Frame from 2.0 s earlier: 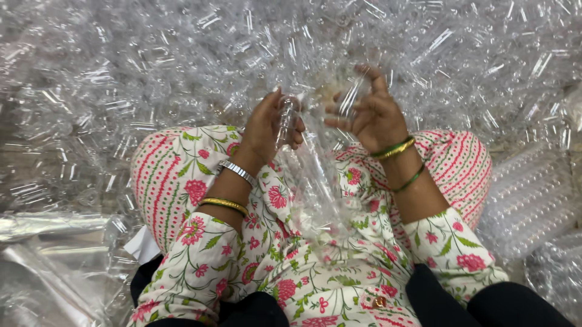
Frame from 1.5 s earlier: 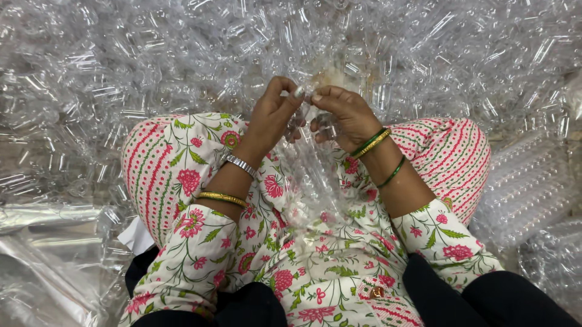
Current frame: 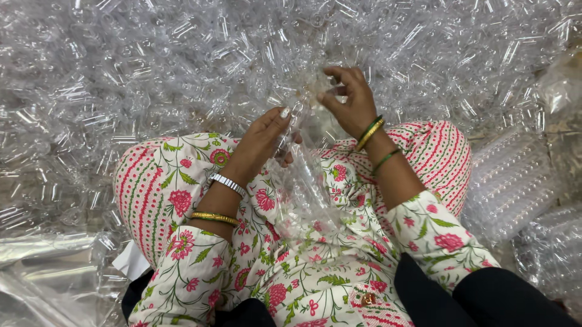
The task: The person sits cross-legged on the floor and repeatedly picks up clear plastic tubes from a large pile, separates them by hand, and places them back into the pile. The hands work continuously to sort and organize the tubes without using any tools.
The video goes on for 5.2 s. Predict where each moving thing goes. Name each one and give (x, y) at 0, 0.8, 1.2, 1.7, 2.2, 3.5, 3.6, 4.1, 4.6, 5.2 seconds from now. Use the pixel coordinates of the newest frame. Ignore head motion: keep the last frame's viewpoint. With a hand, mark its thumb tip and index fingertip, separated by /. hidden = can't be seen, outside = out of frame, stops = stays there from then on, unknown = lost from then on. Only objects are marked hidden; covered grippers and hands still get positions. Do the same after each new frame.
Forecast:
stack of clear plastic tubes: (293, 125) (297, 127) (293, 128) (301, 130) (298, 131) (310, 121) (310, 115) (312, 111) (319, 118) (323, 120)
left hand: (287, 116)/(296, 119) (290, 125)/(297, 107) (286, 122)/(296, 111) (292, 127)/(300, 105) (290, 128)/(299, 109) (288, 129)/(299, 114) (289, 127)/(299, 109) (287, 127)/(299, 106) (291, 132)/(303, 114) (290, 136)/(306, 118)
right hand: (319, 100)/(323, 72) (316, 138)/(323, 123) (318, 109)/(323, 84) (308, 144)/(310, 139) (338, 100)/(329, 78) (364, 89)/(358, 34) (377, 56)/(396, 25) (323, 122)/(325, 117) (366, 74)/(361, 61) (382, 77)/(372, 67)

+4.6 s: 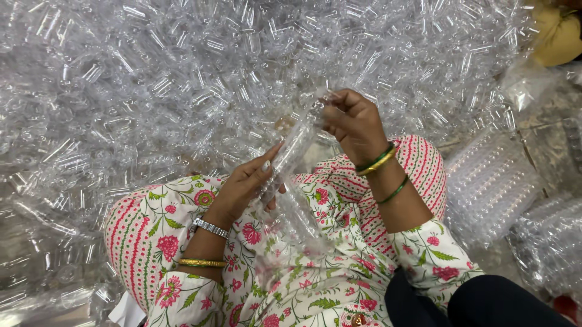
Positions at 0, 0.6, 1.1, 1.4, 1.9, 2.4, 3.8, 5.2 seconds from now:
stack of clear plastic tubes: (294, 148) (298, 149) (299, 141) (309, 167) (382, 235) hidden hidden hidden
stack of clear plastic tubes: hidden hidden hidden hidden hidden hidden (269, 146) (257, 142)
clear plastic bag of tubes: (293, 227) (293, 227) (293, 227) (293, 227) (283, 214) (284, 205) (293, 214) (293, 214)
left hand: (269, 164)/(280, 145) (269, 168)/(283, 148) (268, 163)/(279, 144) (262, 146)/(283, 141) (276, 253)/(260, 239) (373, 242)/(374, 226) (263, 141)/(265, 131) (254, 127)/(264, 128)
right hand: (329, 104)/(324, 93) (344, 105)/(334, 97) (344, 114)/(350, 86) (346, 150)/(337, 124) (420, 235)/(413, 203) (367, 263)/(360, 239) (282, 153)/(270, 125) (293, 121)/(289, 111)

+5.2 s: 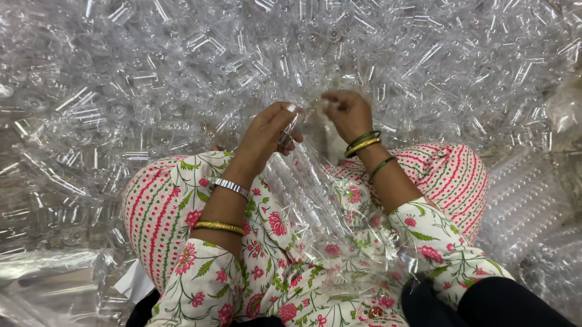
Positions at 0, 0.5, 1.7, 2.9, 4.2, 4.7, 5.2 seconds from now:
stack of clear plastic tubes: (291, 125) (286, 109) (285, 111) (288, 110) (295, 120) (284, 90) (296, 100)
left hand: (292, 110)/(300, 111) (278, 95)/(286, 80) (274, 97)/(283, 83) (269, 93)/(282, 82) (297, 114)/(301, 95) (279, 99)/(271, 72) (290, 109)/(291, 85)
right hand: (326, 107)/(323, 96) (304, 68)/(301, 54) (305, 122)/(309, 102) (307, 97)/(306, 63) (357, 53)/(364, 50) (303, 107)/(301, 92) (345, 46)/(338, 46)

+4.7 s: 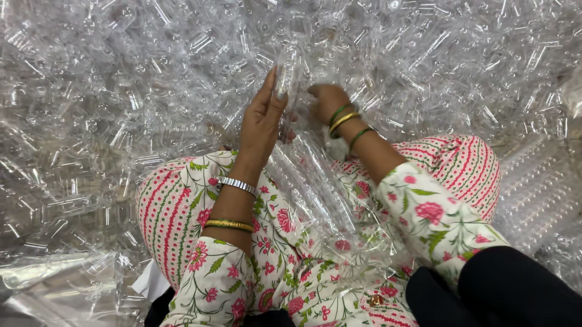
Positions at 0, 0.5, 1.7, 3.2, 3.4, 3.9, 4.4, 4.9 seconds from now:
stack of clear plastic tubes: (288, 86) (301, 96) (303, 70) (291, 117) (316, 94) (459, 199) (445, 220) (311, 194)
left hand: (284, 96)/(275, 69) (295, 106)/(295, 81) (291, 99)/(285, 66) outside outside (404, 294)/(345, 239) (418, 271)/(443, 246) outside/(509, 319)
right hand: (308, 103)/(306, 87) (350, 39)/(342, 39) (312, 109)/(314, 101) (325, 150)/(320, 121) (334, 152)/(327, 135) (473, 224)/(474, 193) (489, 243)/(493, 212) (362, 245)/(346, 220)

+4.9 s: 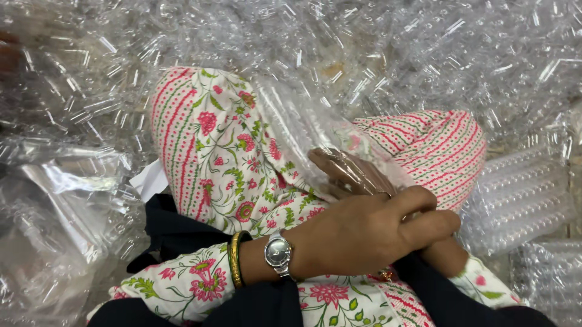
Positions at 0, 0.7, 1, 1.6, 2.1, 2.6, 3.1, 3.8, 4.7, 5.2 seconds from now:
left hand: (423, 241)/(448, 225) (219, 121)/(221, 102) (98, 93)/(94, 90) (215, 29)/outside outside outside (311, 15)/outside (183, 7)/(174, 18) outside outside
right hand: (341, 191)/(332, 169) (412, 220)/(393, 192) (421, 88)/(418, 81) (386, 108)/(385, 102) (379, 110)/(378, 104) (375, 111)/(376, 107) (377, 108)/(376, 104) (371, 107)/(370, 103) (371, 109)/(370, 105) (371, 114)/(369, 110)

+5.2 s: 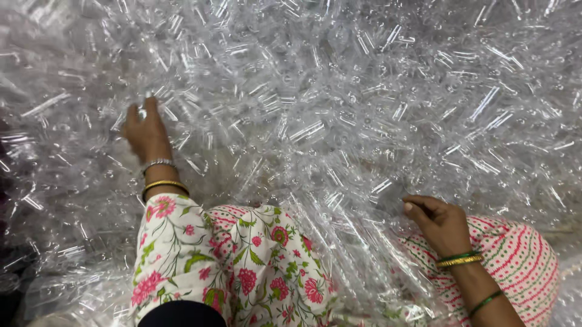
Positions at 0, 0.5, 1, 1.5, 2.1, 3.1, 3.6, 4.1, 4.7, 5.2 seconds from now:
stack of clear plastic tubes: hidden hidden hidden hidden (349, 220) (306, 223) (281, 202) (283, 202) (301, 220) (286, 201)
left hand: (153, 97)/(135, 104) (271, 75)/(251, 46) (338, 124)/(344, 94) (311, 204)/(318, 191) (354, 240)/(352, 201) (306, 209)/(297, 179) (265, 191)/(282, 176) (264, 192)/(278, 179) (292, 206)/(296, 174) (265, 192)/(284, 180)
right hand: (408, 208)/(404, 200) (407, 207)/(405, 200) (406, 204)/(405, 196) (377, 151)/(378, 135) (348, 230)/(350, 204) (322, 177)/(325, 148) (286, 143)/(274, 138) (346, 154)/(342, 130) (311, 177)/(302, 176) (289, 164)/(280, 156)

